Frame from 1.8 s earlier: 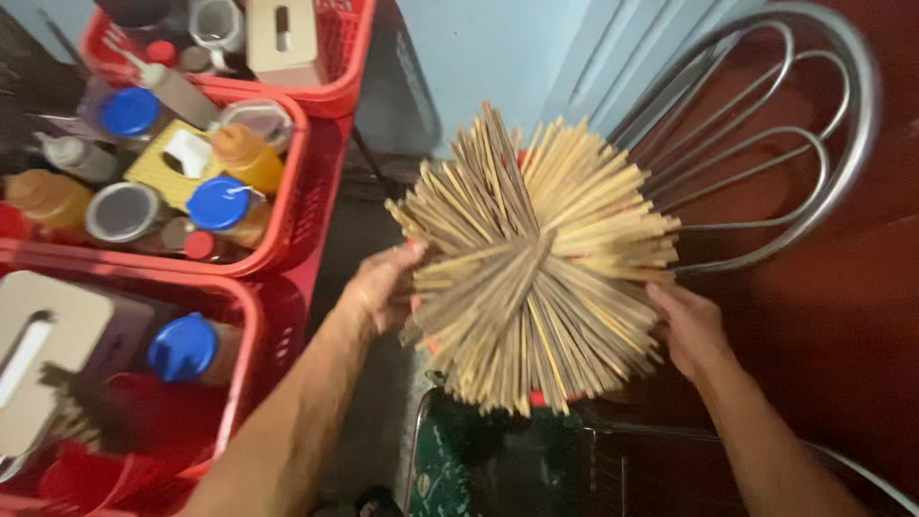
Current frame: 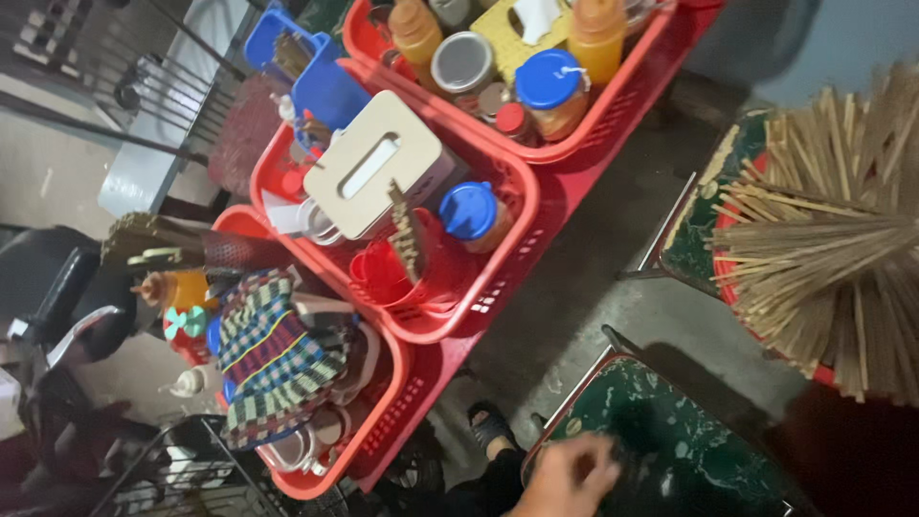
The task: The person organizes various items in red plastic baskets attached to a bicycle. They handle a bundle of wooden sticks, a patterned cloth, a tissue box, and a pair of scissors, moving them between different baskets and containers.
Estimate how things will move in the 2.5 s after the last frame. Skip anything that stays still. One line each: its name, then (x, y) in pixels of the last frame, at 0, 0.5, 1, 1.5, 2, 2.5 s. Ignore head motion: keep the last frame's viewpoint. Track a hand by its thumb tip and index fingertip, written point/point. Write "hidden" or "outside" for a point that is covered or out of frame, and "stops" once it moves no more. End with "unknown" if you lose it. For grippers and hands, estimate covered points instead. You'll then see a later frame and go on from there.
plaid cloth: (280, 356) (280, 356) (196, 401) outside outside outside
left hand: (616, 464)/(593, 475) (331, 425)/(260, 358) (131, 444)/(137, 408) outside outside outside

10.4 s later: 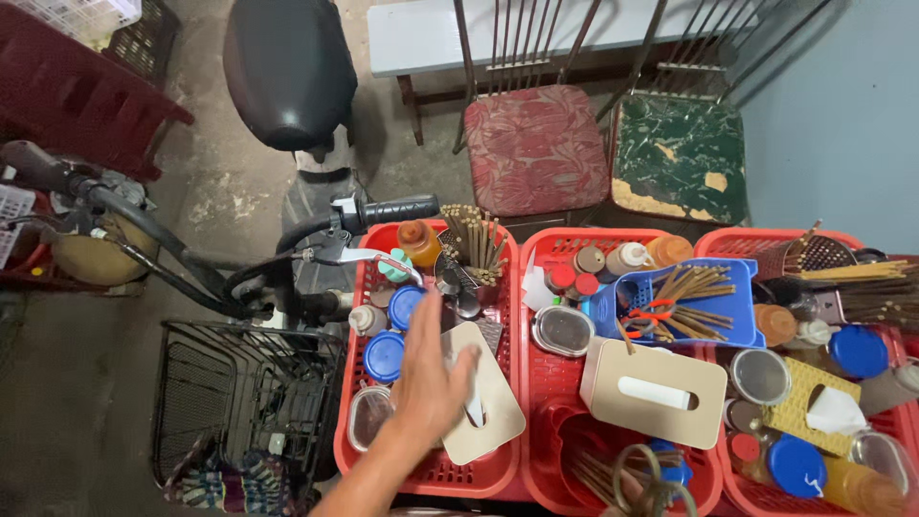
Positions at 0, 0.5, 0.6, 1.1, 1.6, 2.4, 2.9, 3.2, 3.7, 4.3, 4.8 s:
beige tissue box with tissue sticking out: (478, 395) (478, 395) (478, 395) (478, 395) (478, 395) (462, 382) (504, 446) (480, 454) (461, 472) (442, 479) (505, 441)
olive-handled metal scissors: hidden (551, 496) (535, 508) outside outside (407, 497) (389, 498) (384, 485) hidden hidden (387, 508)
left hand: (475, 353)/(439, 291) (533, 482)/(537, 491) (513, 491)/(516, 513) outside (361, 512)/(379, 503) (410, 512)/(420, 499) outside/(393, 479) (395, 508)/(394, 451) (427, 474)/(408, 423) (397, 464)/(409, 416) (425, 430)/(419, 377)

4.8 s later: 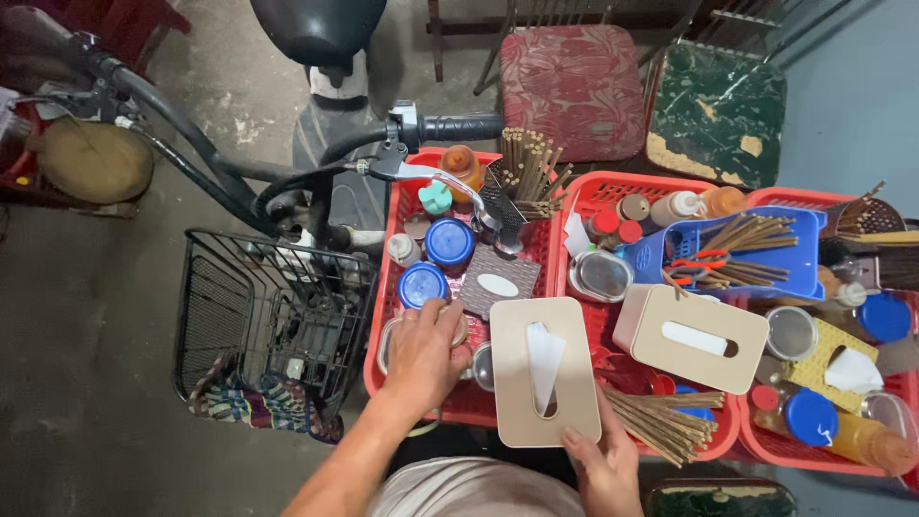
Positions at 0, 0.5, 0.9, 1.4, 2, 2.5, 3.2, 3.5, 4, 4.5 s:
beige tissue box with tissue sticking out: (543, 371) (494, 315) (498, 292) (523, 290) stops
orange-handled scissors: (698, 267) (698, 267) (698, 267) (698, 267) (732, 250) (869, 489) outside outside (772, 498) (775, 491)
left hand: (462, 355)/(460, 303) (449, 357)/(452, 322) (456, 365)/(439, 324) (597, 337)/(599, 306) (713, 245)/(729, 247) outside (685, 273)/(703, 250) (664, 283)/(687, 284) (684, 273)/(679, 281) (810, 243)/(802, 250)
right hand: (567, 431)/(582, 379) (534, 344)/(539, 301) (541, 287)/(556, 258) (674, 431)/(677, 410) (707, 459)/(704, 436) (775, 460)/(786, 406) (737, 486)/(739, 469) (743, 481)/(752, 474) (738, 466)/(740, 456) (736, 458)/(736, 448)

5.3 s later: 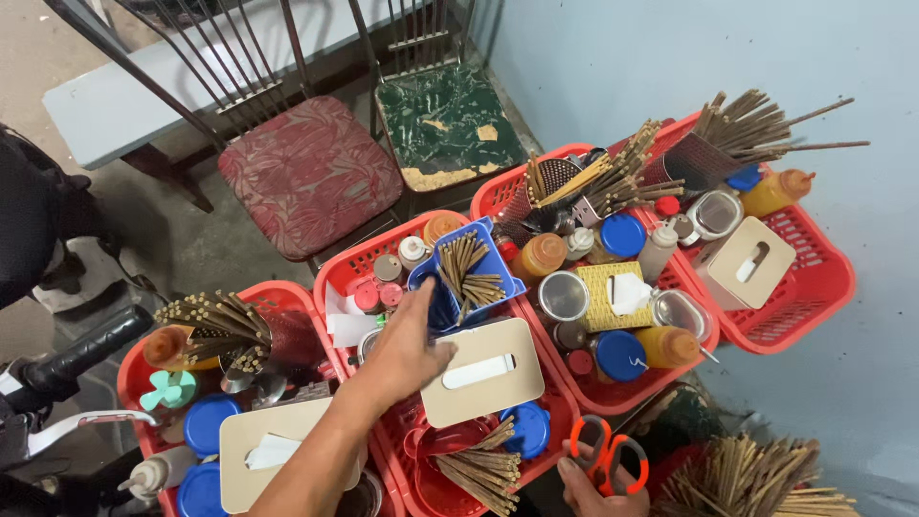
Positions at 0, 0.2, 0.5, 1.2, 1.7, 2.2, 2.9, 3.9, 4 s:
orange-handled scissors: (605, 462) (603, 462) (609, 465) (607, 464) (603, 445) (611, 427) (296, 502) (309, 511) (298, 511)
left hand: (449, 344)/(439, 277) (460, 320)/(469, 262) (460, 305)/(465, 262) (468, 307)/(455, 217) (452, 302)/(437, 310) (456, 336)/(450, 314) (307, 485)/(319, 468) outside/(298, 484) outside/(285, 481)
right hand: (563, 457)/(565, 448) (561, 459)/(561, 449) (569, 460)/(569, 449) (570, 461)/(572, 446) (572, 453)/(573, 440) (581, 441)/(573, 436) outside (456, 511)/(512, 420) (453, 503)/(502, 417)

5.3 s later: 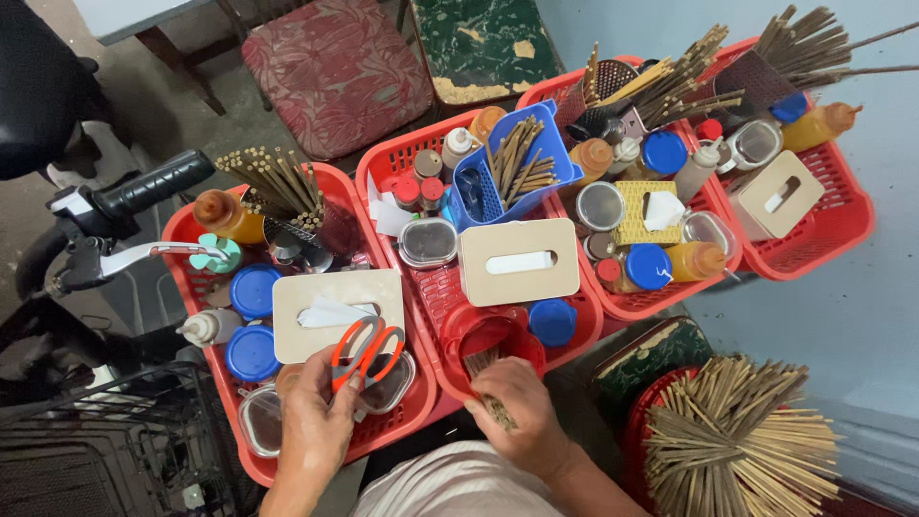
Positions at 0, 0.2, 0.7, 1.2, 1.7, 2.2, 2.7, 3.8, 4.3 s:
beige tissue box with flat tissue: (520, 261) (520, 261) (520, 261) (520, 261) (520, 261) (543, 253) (550, 251) (170, 516) (229, 456)
orange-handled scissors: (365, 358) (372, 357) (399, 374) (425, 358) (406, 350) (338, 407) (303, 462) outside (177, 495)
bundle of wooden chopsticks: (491, 388) (492, 391) (473, 373) (478, 329) (484, 319) stops
left hand: (354, 377)/(352, 347) (363, 375)/(360, 346) (393, 395)/(385, 359) (425, 380)/(414, 368) (398, 371)/(399, 361) (335, 426)/(333, 418) (301, 483)/(294, 472) outside/(170, 507) (230, 484)/(210, 484)
right hand: (463, 401)/(473, 388) (474, 411)/(476, 393) (456, 381)/(464, 338) (464, 362)/(471, 360) (521, 357)/(536, 313) (574, 280)/(559, 204) (590, 287)/(565, 211) (230, 459)/(121, 497) (269, 410)/(182, 442)

